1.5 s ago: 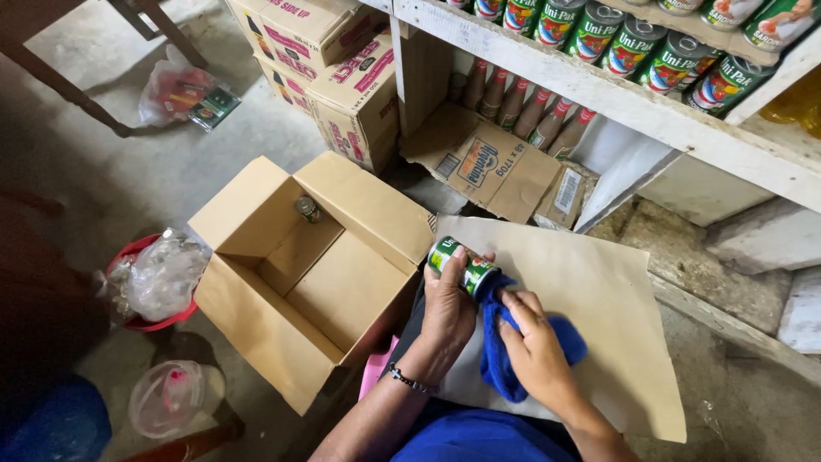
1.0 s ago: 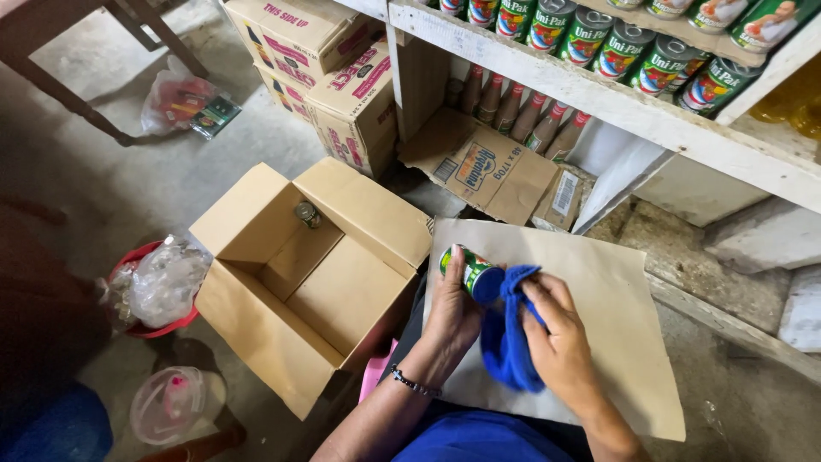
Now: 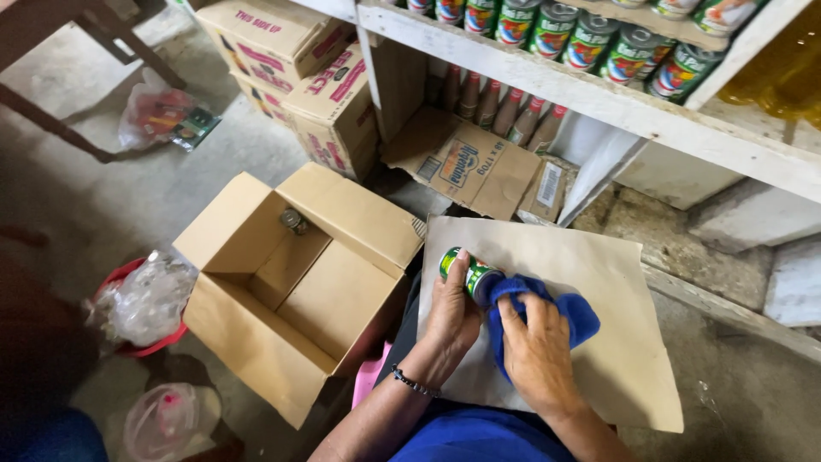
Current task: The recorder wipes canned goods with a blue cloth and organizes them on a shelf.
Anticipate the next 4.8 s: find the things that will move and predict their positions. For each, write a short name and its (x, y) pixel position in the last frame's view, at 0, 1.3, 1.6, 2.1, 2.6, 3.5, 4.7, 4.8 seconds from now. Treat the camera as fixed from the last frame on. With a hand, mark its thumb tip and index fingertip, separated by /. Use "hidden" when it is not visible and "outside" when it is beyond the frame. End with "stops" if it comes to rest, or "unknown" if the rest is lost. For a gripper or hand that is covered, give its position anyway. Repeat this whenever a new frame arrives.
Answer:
green Uni-Pak sardine can: (471, 275) (554, 299) (564, 299) (566, 293) (591, 306) (618, 329) stops
blue cloth: (539, 312) (605, 354) (608, 352) (606, 356) (660, 395) (645, 344) (621, 362) (619, 362)
left hand: (464, 255)/(471, 262) (558, 279)/(559, 290) (567, 273)/(565, 284) (565, 265)/(568, 281) (586, 272)/(606, 278) (614, 282)/(622, 308) (615, 279)/(632, 302) (611, 276)/(629, 296)
right hand: (501, 326)/(498, 294) (575, 349)/(577, 315) (565, 356)/(564, 325) (571, 353)/(578, 321) (679, 379)/(677, 350) (681, 325)/(678, 306) (632, 345)/(654, 324) (623, 345)/(651, 324)

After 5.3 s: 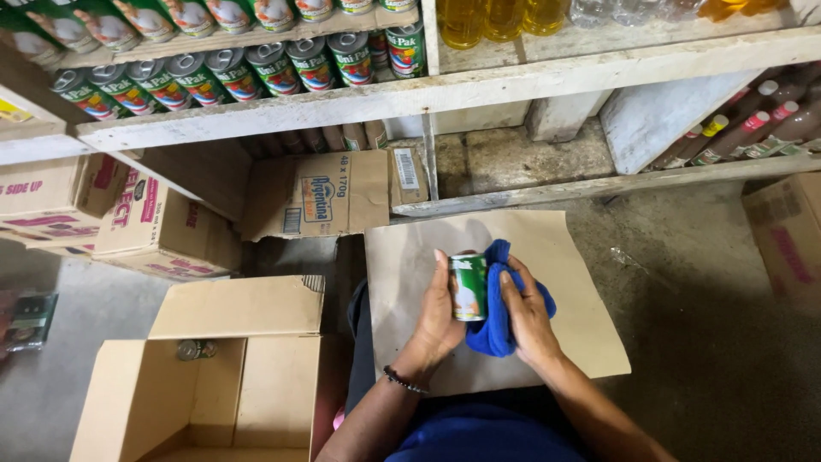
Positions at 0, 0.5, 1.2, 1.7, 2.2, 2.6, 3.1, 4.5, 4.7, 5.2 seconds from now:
green Uni-Pak sardine can: (468, 286) (409, 317) (425, 290) (410, 264) (422, 282) (436, 290) (431, 302) (421, 267) (401, 260) (406, 263)
blue cloth: (502, 303) (491, 304) (398, 335) (449, 351) (451, 353) (473, 340) (444, 329) (433, 343) (443, 359) (391, 403)
left hand: (436, 249)/(473, 256) (382, 287)/(414, 289) (400, 258)/(425, 249) (365, 246)/(410, 239) (430, 274)/(433, 250) (457, 307)/(431, 258) (453, 311)/(443, 265) (411, 251)/(413, 241) (392, 254)/(390, 235) (397, 253)/(397, 240)
right hand: (503, 275)/(503, 255) (506, 259)/(501, 247) (428, 275)/(432, 240) (471, 309)/(466, 282) (466, 307)/(456, 285) (499, 282)/(488, 256) (452, 320)/(435, 297) (450, 281)/(444, 267) (451, 309)/(446, 298) (440, 292)/(435, 252)

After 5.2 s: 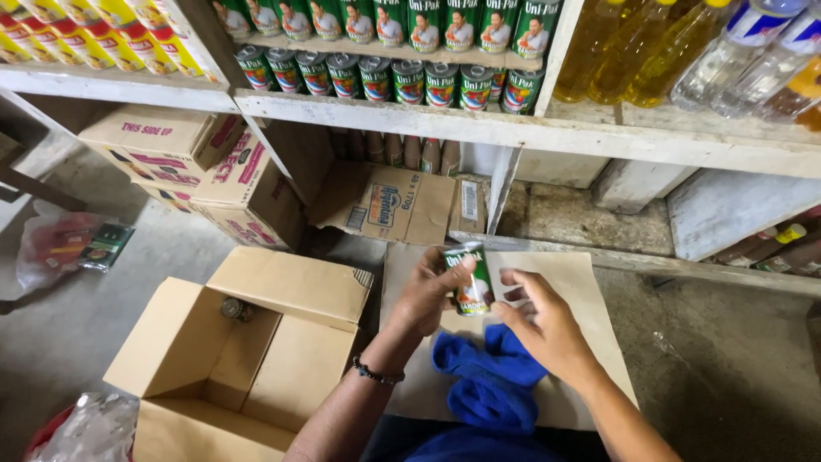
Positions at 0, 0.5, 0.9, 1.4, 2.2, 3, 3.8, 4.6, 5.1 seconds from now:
green Uni-Pak sardine can: (470, 278) (489, 193) (481, 15) outside outside outside outside outside outside
left hand: (467, 265)/(464, 256) (485, 201)/(477, 184) (476, 82)/(460, 14) outside outside outside outside (468, 238)/(470, 213) (476, 336)/(482, 334)
right hand: (497, 312)/(501, 274) (489, 213)/(495, 191) (470, 50)/(490, 21) outside outside outside outside (476, 108)/(476, 85) unknown

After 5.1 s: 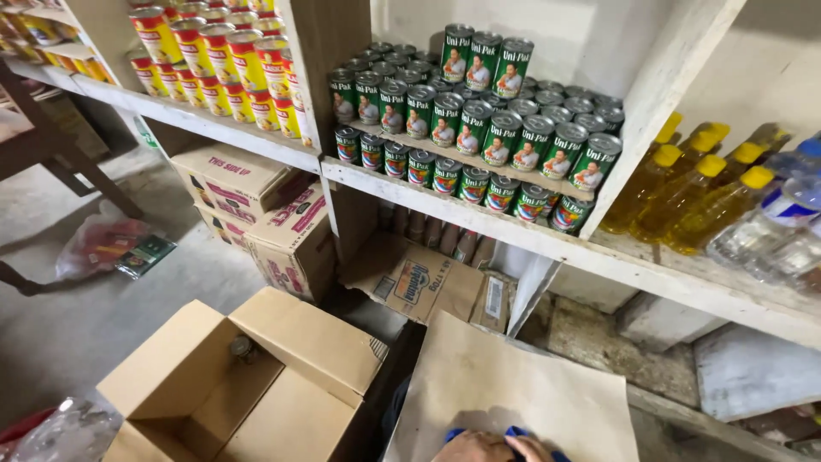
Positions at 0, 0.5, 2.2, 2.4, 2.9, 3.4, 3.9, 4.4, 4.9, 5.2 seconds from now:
green Uni-Pak sardine can: (242, 348) (242, 348) (206, 364) (205, 359) (235, 400) (287, 373) (394, 428) (417, 446) (439, 461) (441, 448)
blue cloth: hidden outside hidden hidden hidden outside outside outside outside (472, 459)
left hand: (501, 455)/(507, 454) (370, 389)/(371, 386) (230, 381)/(219, 372) (217, 384)/(213, 376) (251, 398)/(232, 398) (272, 381)/(272, 367) (376, 388)/(411, 400) (421, 400)/(445, 418) (431, 408)/(444, 412) (444, 408)/(450, 415)

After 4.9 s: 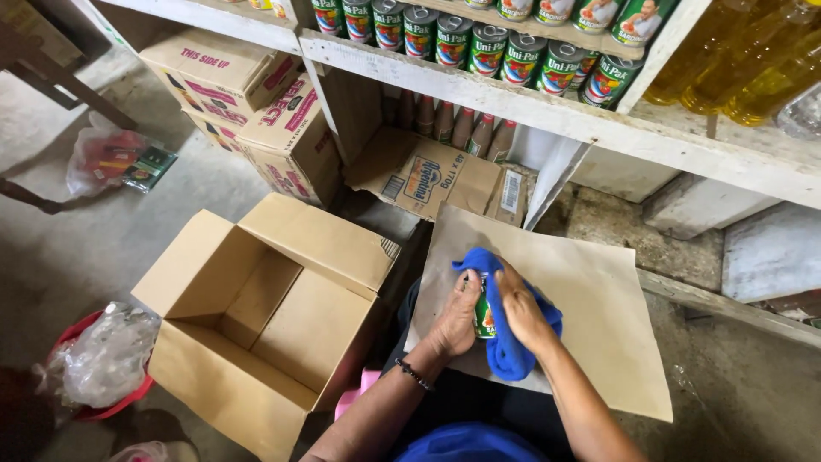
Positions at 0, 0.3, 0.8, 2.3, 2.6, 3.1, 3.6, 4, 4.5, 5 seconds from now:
green Uni-Pak sardine can: (484, 314) (484, 303) (482, 310) hidden (491, 306) (490, 297) (489, 303) (489, 307) (498, 303) (499, 306)
blue cloth: (512, 321) (512, 314) (519, 314) (511, 329) (513, 325) (568, 302) (521, 315) (518, 327) (521, 325) (516, 321)
left hand: (474, 270)/(485, 274) (486, 269)/(490, 278) (484, 271)/(489, 275) (488, 287)/(479, 274) (485, 267)/(501, 279) (473, 262)/(503, 277) (479, 271)/(493, 275) (478, 273)/(499, 283) (488, 268)/(508, 280) (496, 277)/(498, 280)
right hand: (500, 277)/(485, 269) (510, 288)/(502, 269) (505, 284)/(506, 256) (475, 329)/(474, 299) (513, 298)/(510, 271) (527, 279)/(525, 262) (466, 312)/(481, 276) (519, 295)/(514, 270) (524, 296)/(520, 272) (484, 318)/(493, 287)

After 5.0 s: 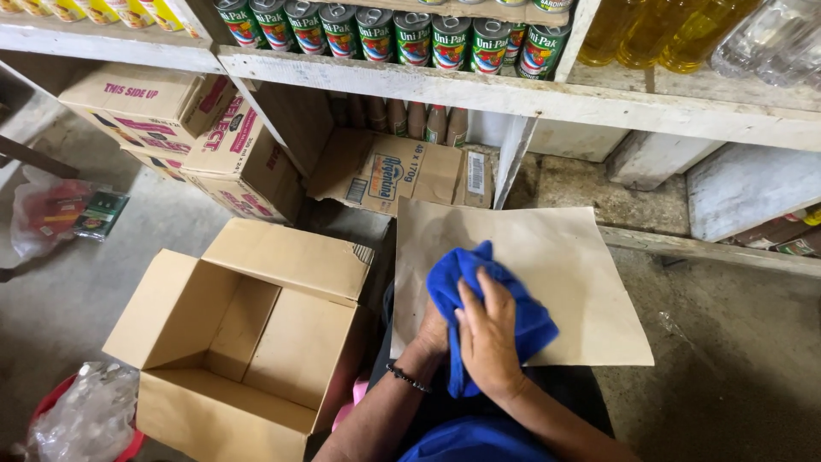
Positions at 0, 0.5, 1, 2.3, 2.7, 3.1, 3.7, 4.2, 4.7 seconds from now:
green Uni-Pak sardine can: (472, 296) (474, 299) (465, 295) (485, 306) (484, 306) (483, 305) (485, 301) (488, 298) (483, 309)
blue cloth: (489, 308) (500, 306) (499, 320) (527, 314) (520, 322) (526, 315) (506, 360) (547, 328) (509, 327)
left hand: (464, 268)/(467, 270) (461, 265)/(478, 280) (451, 265)/(471, 269) (502, 320)/(499, 285) (497, 325)/(495, 290) (494, 315)/(489, 283) (494, 304)/(490, 280) (499, 317)/(489, 278) (497, 311)/(490, 272)
right hand: (458, 311)/(461, 278) (492, 280)/(486, 258) (480, 285)/(493, 262) (500, 297)/(492, 279) (510, 328)/(489, 318) (514, 313)/(503, 288) (498, 328)/(494, 322) (553, 299)/(547, 281) (508, 315)/(495, 299)

